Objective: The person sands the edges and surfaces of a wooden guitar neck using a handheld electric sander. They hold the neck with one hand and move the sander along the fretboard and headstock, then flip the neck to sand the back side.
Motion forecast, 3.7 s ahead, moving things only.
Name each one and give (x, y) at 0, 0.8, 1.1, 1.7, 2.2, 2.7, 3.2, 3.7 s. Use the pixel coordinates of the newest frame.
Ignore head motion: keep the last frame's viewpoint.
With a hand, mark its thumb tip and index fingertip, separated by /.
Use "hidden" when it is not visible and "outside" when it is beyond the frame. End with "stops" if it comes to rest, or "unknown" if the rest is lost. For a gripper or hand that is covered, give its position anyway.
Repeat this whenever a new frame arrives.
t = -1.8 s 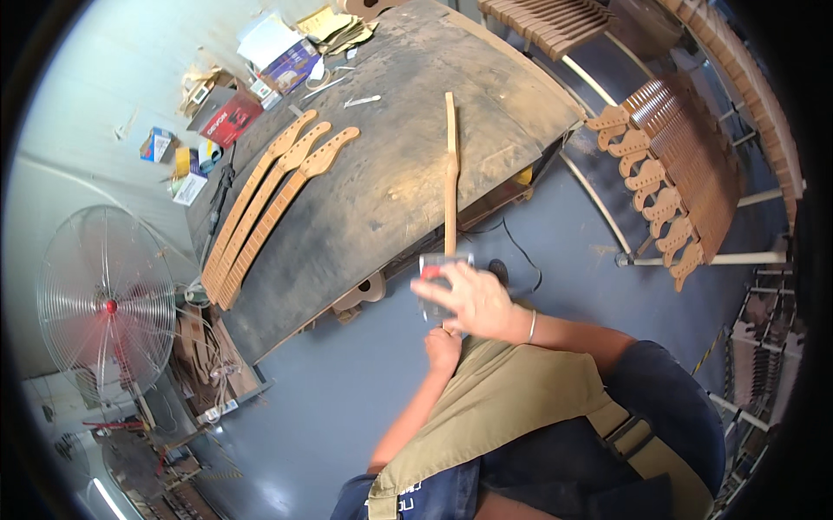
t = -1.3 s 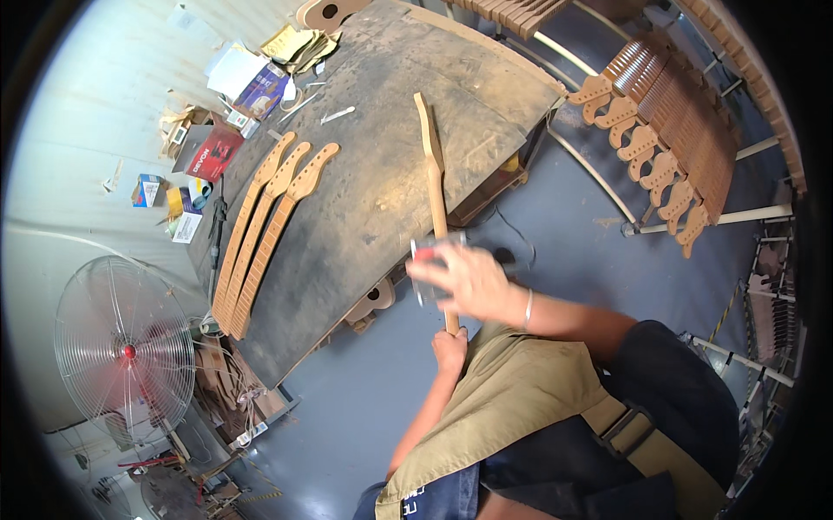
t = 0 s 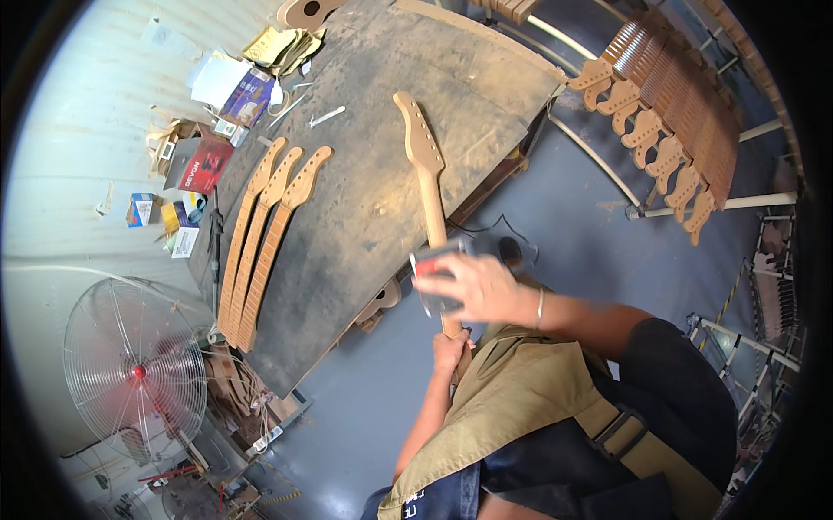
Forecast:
wooden guitar neck: (435, 224) (437, 268) (430, 235) (426, 224) (426, 238) (426, 239) (426, 237) (421, 220)
red and black electric sander: (440, 277) (425, 230) (436, 283) (430, 265) (439, 296) (442, 313) (436, 291) (420, 256)
left hand: (466, 328)/(464, 332) (470, 338)/(465, 339) (466, 342)/(464, 343) (469, 346)/(464, 346) (462, 349)/(459, 347) stops
right hand: (452, 312)/(419, 282) (432, 258)/(412, 219) (445, 311)/(420, 283) (442, 296)/(417, 262) (446, 335)/(422, 305) (447, 351)/(420, 321) (444, 322)/(419, 294) (431, 286)/(408, 252)

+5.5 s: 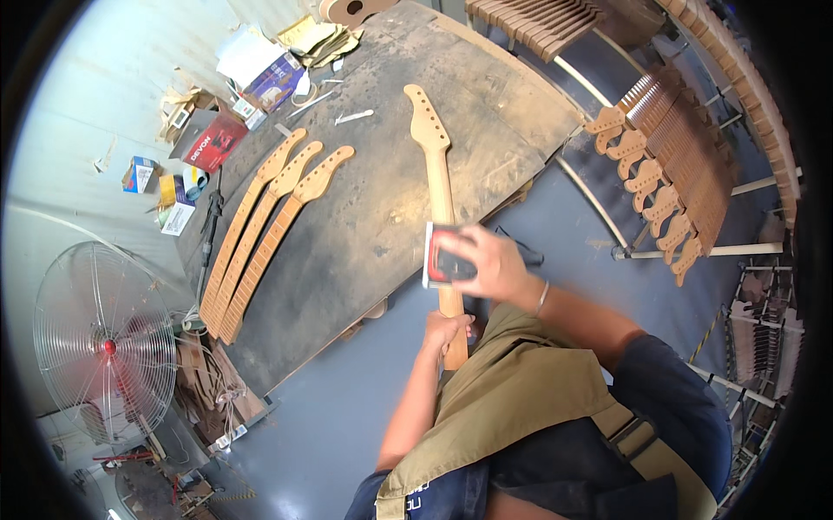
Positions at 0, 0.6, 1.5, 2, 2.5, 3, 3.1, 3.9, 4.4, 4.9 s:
wooden guitar neck: (442, 212) (450, 216) (451, 202) (444, 260) (440, 252) (438, 268) (438, 255) (445, 228) (453, 219) (449, 228)
red and black electric sander: (449, 256) (462, 283) (456, 240) (454, 217) (453, 210) (452, 226) (455, 211) (453, 294) (459, 299) (454, 307)
left hand: (471, 319)/(467, 318) (473, 353)/(471, 344) (457, 348)/(447, 341) (454, 348)/(443, 339) (457, 352)/(452, 352) (458, 357)/(456, 348) (458, 358)/(456, 349) (470, 342)/(462, 337) (476, 337)/(472, 334) (474, 348)/(472, 345)
right hand: (451, 279)/(439, 239) (463, 310)/(450, 276) (452, 270)/(441, 225) (450, 236)/(447, 192) (448, 227)/(449, 180) (453, 243)/(448, 198) (452, 238)/(451, 192) (459, 319)/(443, 289) (474, 310)/(458, 278) (471, 312)/(452, 279)

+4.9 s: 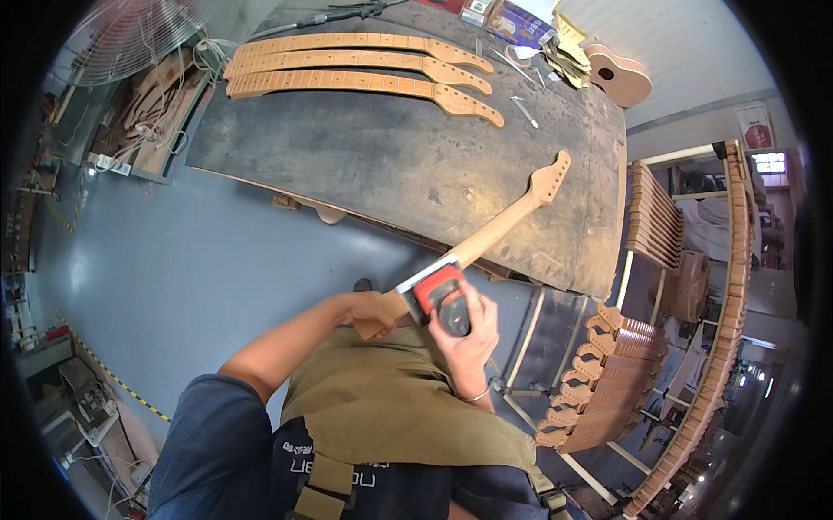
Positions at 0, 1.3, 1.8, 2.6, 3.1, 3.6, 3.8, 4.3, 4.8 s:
wooden guitar neck: (479, 242) (432, 280) (454, 258) (474, 243) (459, 228) (608, 153) (579, 88) (476, 203) (437, 199)
red and black electric sander: (440, 295) (477, 258) (503, 240) (432, 287) (558, 245) (554, 329) (555, 335) (552, 302) (505, 200)
left hand: (392, 332)/(390, 328) (391, 331)/(389, 328) (393, 332)/(391, 329) (385, 327)/(380, 320) (354, 305)/(350, 278) (630, 52)/(615, 36) (608, 149)/(588, 156) (469, 212)/(440, 196) (434, 207)/(429, 194)
right hand: (442, 311)/(469, 278) (479, 275)/(506, 240) (506, 253)/(535, 222) (427, 314)/(441, 275) (550, 253)/(583, 232) (548, 336)/(581, 323) (549, 340)/(583, 330) (548, 308)/(585, 304) (500, 211)/(533, 189)

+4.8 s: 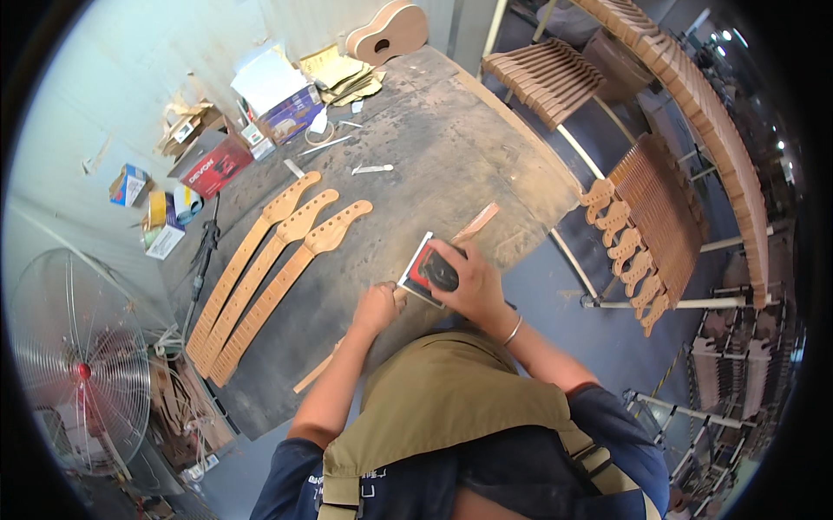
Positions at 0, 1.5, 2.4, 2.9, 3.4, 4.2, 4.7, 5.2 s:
wooden guitar neck: (400, 294) (401, 284) (399, 285) (398, 284) (413, 274) stops
red and black electric sander: (432, 270) (482, 187) (479, 190) (503, 168) (486, 180) (463, 224) (503, 172) (485, 187)
left hand: (404, 302)/(392, 296) (398, 300)/(384, 291) (398, 300)/(383, 290) (397, 300)/(383, 285) (415, 287)/(403, 265) (416, 287)/(404, 272) stops
right hand: (438, 279)/(439, 240) (473, 192)/(492, 156) (469, 200)/(488, 162) (492, 170)/(512, 142) (477, 189)/(493, 151) (451, 229)/(459, 190) (497, 172)/(515, 141) (478, 199)/(491, 159)

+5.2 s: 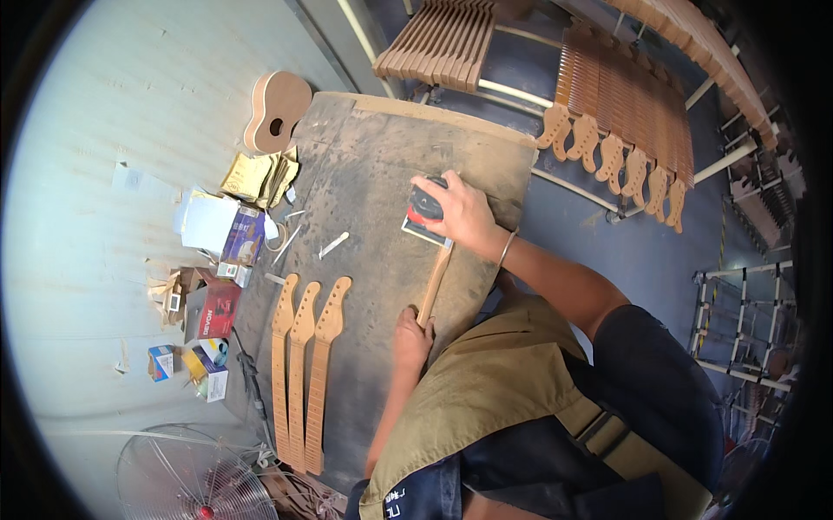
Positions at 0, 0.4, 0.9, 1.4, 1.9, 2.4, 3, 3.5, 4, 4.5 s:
wooden guitar neck: (424, 309) (421, 312) (423, 313) (413, 327) (422, 318) (432, 306) (435, 302) (433, 331) (434, 307) (436, 303)
red and black electric sander: (427, 209) (417, 239) (448, 174) (466, 177) (448, 190) (431, 238) (423, 249) (416, 299) (426, 282) (424, 186)
left hand: (431, 319)/(415, 316) (428, 321)/(410, 310) (430, 323)/(413, 314) (429, 329)/(399, 332) (433, 326)/(418, 331) (441, 312)/(433, 325) (438, 312)/(434, 320) (438, 314)/(435, 319) (442, 313)/(436, 322) (443, 311)/(429, 318)
right hand: (429, 222)/(415, 181) (416, 255)/(395, 217) (446, 181)/(438, 143) (467, 183)/(456, 148) (454, 190)/(439, 150) (437, 236)/(413, 199) (427, 245)/(389, 216) (423, 295)/(385, 268) (438, 280)/(408, 246) (423, 185)/(413, 142)

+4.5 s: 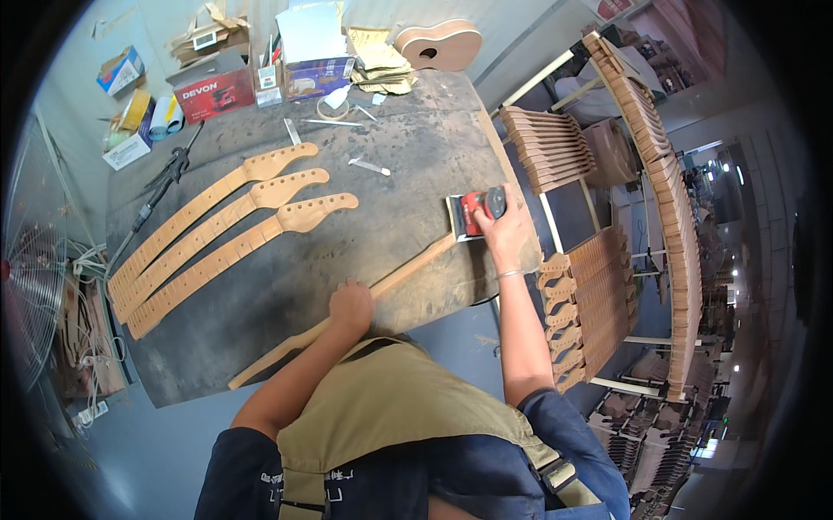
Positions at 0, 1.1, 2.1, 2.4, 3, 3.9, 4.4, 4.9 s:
wooden guitar neck: (379, 289) (382, 287) (378, 288) (377, 286) (368, 279) (366, 277) (390, 264) (392, 265)
left hand: (378, 300)/(361, 295) (373, 295)/(365, 295) (376, 298)/(361, 296) (377, 296)/(358, 295) (369, 291)/(350, 282) (376, 285)/(356, 281) (398, 270)/(379, 264) (402, 271)/(380, 267)
right hand: (476, 210)/(505, 183) (465, 223)/(493, 194) (460, 223)/(489, 193) (471, 216)/(496, 191) (476, 207)/(498, 182) (458, 224)/(477, 193) (454, 212)/(471, 173) (482, 221)/(496, 190)

